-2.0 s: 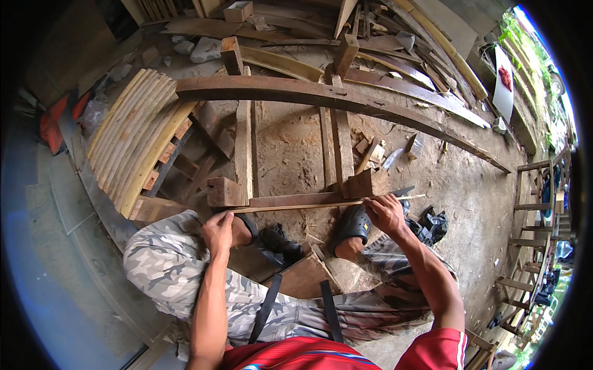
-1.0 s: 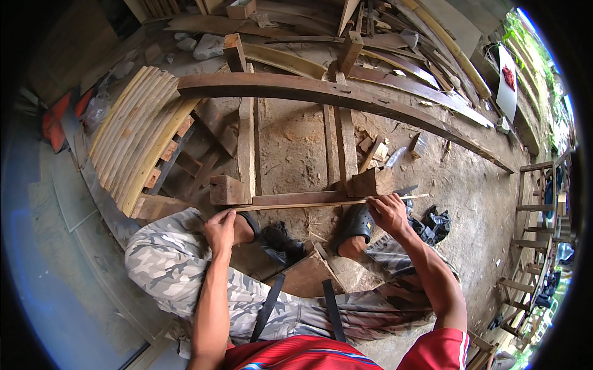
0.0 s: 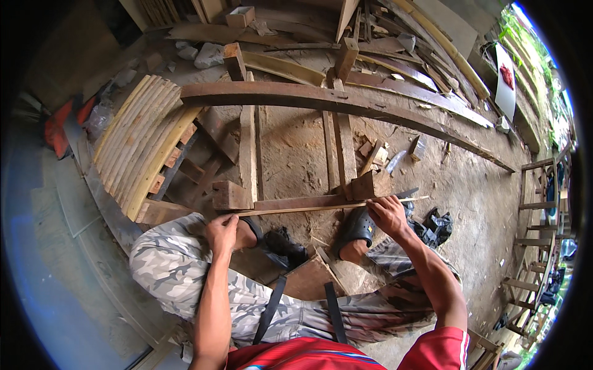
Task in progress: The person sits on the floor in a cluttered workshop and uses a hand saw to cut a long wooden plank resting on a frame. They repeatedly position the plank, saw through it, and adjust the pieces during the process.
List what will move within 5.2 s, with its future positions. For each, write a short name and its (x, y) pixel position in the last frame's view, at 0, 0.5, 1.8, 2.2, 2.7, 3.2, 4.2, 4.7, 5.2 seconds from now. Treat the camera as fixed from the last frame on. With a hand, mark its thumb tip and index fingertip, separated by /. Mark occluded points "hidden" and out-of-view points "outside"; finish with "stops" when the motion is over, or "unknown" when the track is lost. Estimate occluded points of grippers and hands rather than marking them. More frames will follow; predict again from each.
thin light wooden stick: (324, 207) (108, 283) (272, 85) (270, 84) (273, 84) (279, 83) (298, 85) stops
left hand: (235, 216)/(233, 215) (185, 222)/(187, 220) (184, 107)/(183, 99) (187, 97)/(183, 99) (186, 96)/(181, 100) (183, 98)/(180, 100) (177, 101)/(174, 104) stops
right hand: (370, 211)/(369, 203) (384, 217)/(385, 213) (337, 108)/(337, 103) (336, 106)/(336, 102) stops

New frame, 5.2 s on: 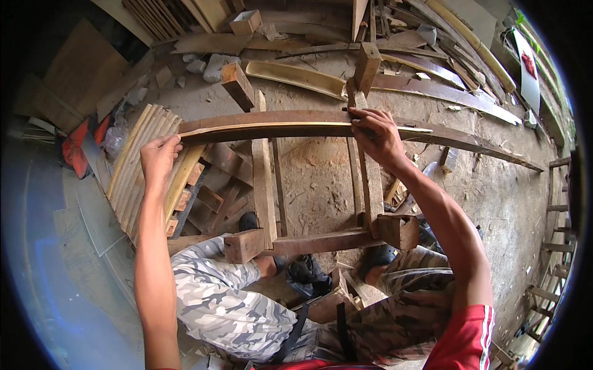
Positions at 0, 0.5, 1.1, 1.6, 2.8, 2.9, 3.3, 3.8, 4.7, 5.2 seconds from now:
thin light wooden stick: (306, 124) (309, 124) (501, 158) (475, 221) (487, 233) stops
long dark wooden plank: (355, 125) (355, 125) (370, 125) (380, 124) (390, 121) (391, 119) (393, 167) (378, 164) (383, 166) (384, 171)
hand saw with wooden handle: hidden hidden (416, 213) (416, 213) (415, 224) (422, 219) (461, 235) (497, 227) (362, 229) (362, 231)
left hand: (176, 136)/(177, 138) (177, 131)/(175, 134) (307, 140)/(300, 106) (325, 132)/(318, 102) (337, 100)/(307, 110) (336, 97)/(305, 109) (344, 152)/(314, 171) (318, 151)/(295, 162) (322, 192)/(295, 156) (329, 200)/(302, 158)
right hand: (355, 130)/(356, 124) (362, 119)/(358, 115) (482, 175)/(481, 173) (449, 228)/(457, 229) (381, 239)/(402, 223) (395, 236)/(417, 221) (470, 243)/(465, 248) (473, 295)/(487, 280) (355, 306)/(379, 286) (352, 308)/(376, 289)

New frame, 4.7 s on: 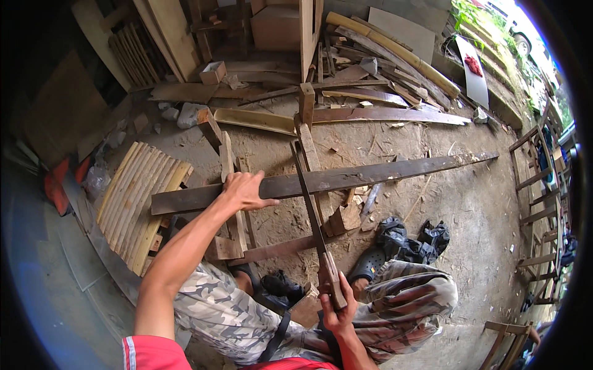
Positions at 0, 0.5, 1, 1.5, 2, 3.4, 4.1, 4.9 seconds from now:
long dark wooden plank: (329, 179) (330, 184) (329, 186) (325, 186) (330, 187) (324, 185) (327, 186) (320, 190)
hand saw with wooden handle: (317, 231) (319, 234) (308, 240) (298, 252) (291, 244) (287, 197) (288, 235) (309, 255)
left hand: (279, 205)/(256, 181) (286, 211)/(262, 183) (278, 178)/(262, 193) (278, 182)/(257, 193) (277, 184)/(254, 195) (276, 177)/(254, 193) (272, 178)/(253, 195) (278, 179)/(265, 202)
right hand: (322, 295)/(340, 272) (321, 299)/(339, 278) (313, 302)/(330, 280) (303, 308)/(317, 285) (294, 292)/(312, 265) (293, 248)/(305, 220) (294, 279)/(306, 251) (317, 314)/(325, 290)

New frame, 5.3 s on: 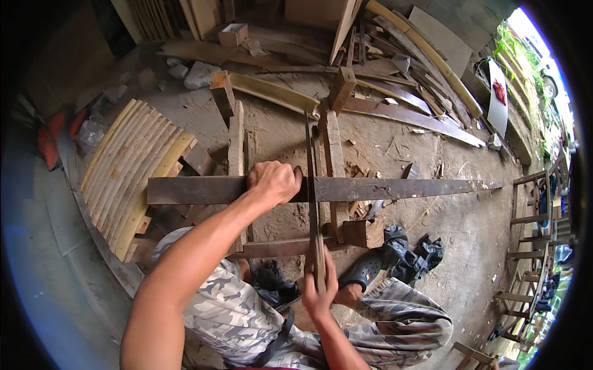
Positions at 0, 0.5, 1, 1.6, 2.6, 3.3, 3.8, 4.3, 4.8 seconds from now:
long dark wooden plank: (341, 189) (338, 188) (342, 189) (342, 189) (345, 189) (365, 192) (365, 192) (353, 186) (348, 170)
hand saw with wooden handle: (313, 203) (311, 175) (314, 190) (310, 226) (306, 240) (369, 267) (342, 256) (316, 261) (318, 246)
left hand: (292, 173)/(281, 191) (281, 175)/(278, 187) (292, 172)/(282, 188) (292, 170)/(273, 186) (290, 166)/(266, 180) (291, 274)/(300, 260) (296, 288)/(292, 273) (271, 199)/(277, 165) (263, 178)/(272, 146)
right hand: (310, 272)/(326, 249) (307, 240)/(320, 214) (313, 252)/(326, 225) (308, 286)/(325, 258) (303, 302)/(322, 275) (350, 334)/(373, 311) (334, 322)/(353, 300) (314, 318)/(331, 295) (314, 312)/(333, 288)

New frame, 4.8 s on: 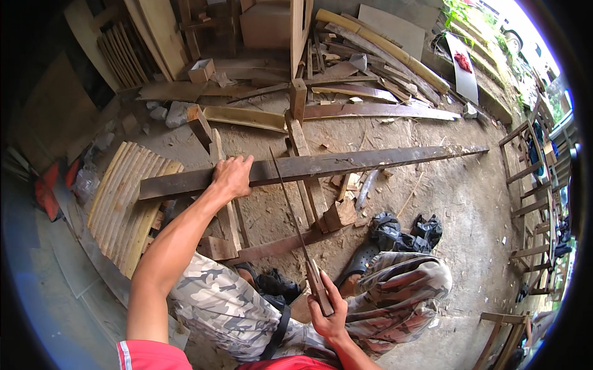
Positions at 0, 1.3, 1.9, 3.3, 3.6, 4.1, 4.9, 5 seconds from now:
long dark wooden plank: (317, 166) (310, 173) (304, 175) (309, 175) (303, 175) (306, 174) stops
hand saw with wooden handle: (300, 236) (296, 253) (303, 231) (274, 175) (289, 250) (281, 212) (293, 248) (285, 208)
left hand: (244, 189)/(247, 160) (266, 161)/(244, 183) (267, 165)/(256, 189) (257, 164)/(241, 182) (256, 164)/(240, 182) (254, 162)/(238, 180) (258, 164)/(245, 186) (261, 163)/(248, 183)
right hand: (310, 299)/(323, 272) (308, 318)/(317, 292) (310, 312)/(322, 287) (281, 221)/(290, 189) (301, 312)/(310, 283) (288, 266)/(299, 236) (306, 314)/(313, 282) (296, 261)/(303, 230)

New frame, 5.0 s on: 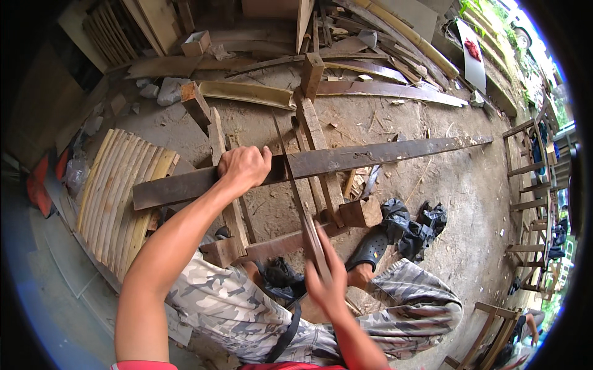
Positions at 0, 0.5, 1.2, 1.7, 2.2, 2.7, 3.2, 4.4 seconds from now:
hand saw with wooden handle: (299, 203) (312, 248) (304, 217) (311, 246) (301, 219) (286, 157) (289, 159) (297, 194)
right hand: (312, 263)/(321, 229) (330, 323)/(337, 292) (321, 279)/(328, 244) (330, 321)/(335, 289) (316, 282)/(325, 247) (294, 213)/(304, 180) (294, 214)/(305, 178) (306, 246)/(315, 214)

